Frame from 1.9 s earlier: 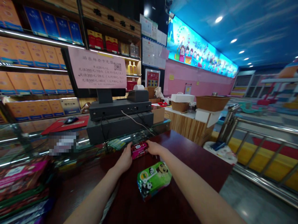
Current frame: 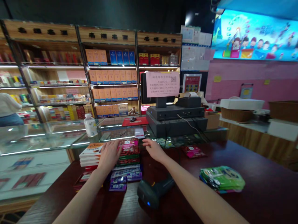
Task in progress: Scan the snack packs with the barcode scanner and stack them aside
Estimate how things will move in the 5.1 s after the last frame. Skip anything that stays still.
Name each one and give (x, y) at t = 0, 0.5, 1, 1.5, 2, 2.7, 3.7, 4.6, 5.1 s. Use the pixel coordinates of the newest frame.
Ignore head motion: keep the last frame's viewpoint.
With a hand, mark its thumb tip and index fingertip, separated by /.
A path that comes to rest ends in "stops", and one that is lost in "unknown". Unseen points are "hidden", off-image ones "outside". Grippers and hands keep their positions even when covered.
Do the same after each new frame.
magenta chocolate snack pack: (129, 147) (129, 147) (128, 147) (130, 143) (146, 143) (152, 148) (150, 154) (150, 152) (154, 152)
left hand: (120, 146)/(122, 142) (116, 145)/(118, 141) (116, 145)/(119, 140) (120, 144)/(123, 135) (137, 145)/(137, 137) (145, 159)/(143, 145) (144, 165)/(142, 145) (144, 159)/(137, 142) (147, 162)/(145, 147)
right hand: (148, 147)/(142, 142) (142, 146)/(137, 140) (142, 148)/(136, 140) (141, 147)/(138, 135) (157, 147)/(155, 136) (163, 152)/(163, 141) (161, 155)/(159, 144) (163, 153)/(161, 151) (163, 150)/(162, 155)

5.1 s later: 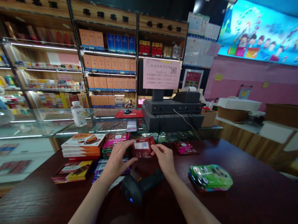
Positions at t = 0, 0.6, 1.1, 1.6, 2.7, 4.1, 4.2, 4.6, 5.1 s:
magenta chocolate snack pack: (143, 147) (139, 149) (136, 147) (132, 145) (130, 144) (129, 145) (130, 145) (130, 145) (132, 145)
black handheld barcode scanner: (140, 187) (140, 187) (140, 187) (140, 187) (150, 160) (149, 165) (146, 172) (138, 187) (139, 187)
left hand: (134, 158)/(133, 141) (132, 158)/(132, 138) (127, 155)/(129, 139) (124, 153)/(124, 137) (122, 153)/(124, 137) (121, 153)/(123, 138) (121, 153)/(123, 138) (122, 153)/(123, 138) (124, 153)/(125, 138)
right hand: (152, 145)/(151, 150) (149, 147)/(148, 153) (152, 148)/(148, 146) (151, 159)/(147, 157) (157, 170)/(154, 156) (156, 177)/(152, 151) (154, 184)/(148, 156) (148, 198)/(137, 171) (147, 197)/(139, 172)

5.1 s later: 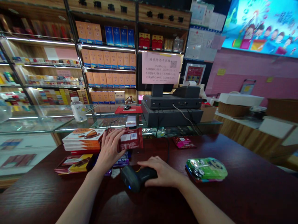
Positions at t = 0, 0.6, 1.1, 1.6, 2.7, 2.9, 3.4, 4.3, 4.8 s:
magenta chocolate snack pack: (131, 139) (138, 143) (139, 141) (141, 140) (147, 141) (150, 139) (169, 134) (185, 138) (184, 140)
left hand: (123, 146)/(124, 132) (129, 149)/(132, 135) (130, 148)/(125, 130) (127, 143)/(126, 141) (131, 142)/(133, 141) (137, 141)/(138, 139) (155, 141)/(159, 130) (179, 144)/(178, 132) (176, 145)/(176, 133)
right hand: (145, 186)/(138, 164) (148, 143)/(146, 139) (148, 140)/(147, 142) (151, 139)/(149, 140) (162, 144)/(157, 135) (162, 150)/(160, 133) (180, 142)/(179, 128) (197, 140)/(189, 134) (195, 141)/(188, 136)

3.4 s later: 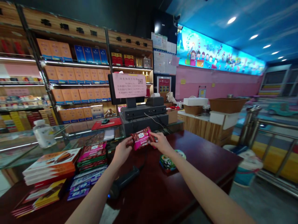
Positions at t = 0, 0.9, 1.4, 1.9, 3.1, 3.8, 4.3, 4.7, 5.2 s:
magenta chocolate snack pack: (142, 139) (158, 139) (158, 141) stops
magenta chocolate snack pack: (93, 152) (93, 152) (93, 152) (93, 152) (93, 152) (93, 152) (96, 150) (98, 150) (101, 150)
left hand: (130, 148)/(133, 137) (153, 146)/(152, 135) (152, 147)/(151, 137) (151, 148)/(150, 138) (119, 149)/(126, 142) (88, 149)/(87, 145) (89, 150)/(88, 147) (92, 149)/(88, 147) (95, 148)/(91, 149)
right hand: (152, 144)/(149, 132) (166, 139)/(161, 135) (166, 140)/(161, 137) (167, 142)/(161, 138) (146, 146)/(137, 141) (118, 151)/(112, 145) unknown

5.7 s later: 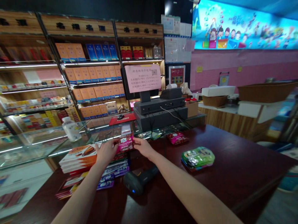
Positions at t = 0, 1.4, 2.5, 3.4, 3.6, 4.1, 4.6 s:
magenta chocolate snack pack: (125, 144) (134, 145) (137, 148) (138, 148) (137, 150) (137, 151) (133, 150)
left hand: (117, 144)/(118, 142) (126, 157)/(124, 144) (127, 151)/(127, 151) (132, 159)/(127, 140) (132, 160)/(129, 141) (132, 162)/(132, 144) (127, 160)/(127, 144)
right hand: (133, 148)/(129, 138) (148, 154)/(144, 141) (148, 146)/(151, 149) (147, 145)/(147, 146) (146, 146)/(146, 147) (145, 147)/(145, 148) (145, 147)/(143, 144)

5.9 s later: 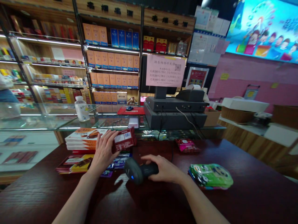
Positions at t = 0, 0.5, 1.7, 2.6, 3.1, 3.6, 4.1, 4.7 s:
magenta chocolate snack pack: (124, 139) (124, 140) (125, 140) (138, 145) (144, 145) (145, 145) (143, 145) (141, 145)
black handheld barcode scanner: (140, 170) (146, 154) (135, 179) stops
left hand: (117, 147)/(117, 132) (118, 148)/(119, 133) (118, 147)/(119, 133) (129, 151)/(135, 136) (133, 150)/(132, 132) (133, 146)/(132, 140) (128, 145)/(127, 145) (127, 144)/(128, 143)
right hand: (151, 179)/(141, 160) (154, 164)/(150, 141) (146, 186)/(133, 162) (151, 150)/(153, 139) (153, 149)/(155, 146) (154, 148)/(156, 146) (155, 148)/(156, 150) (155, 149)/(152, 146)

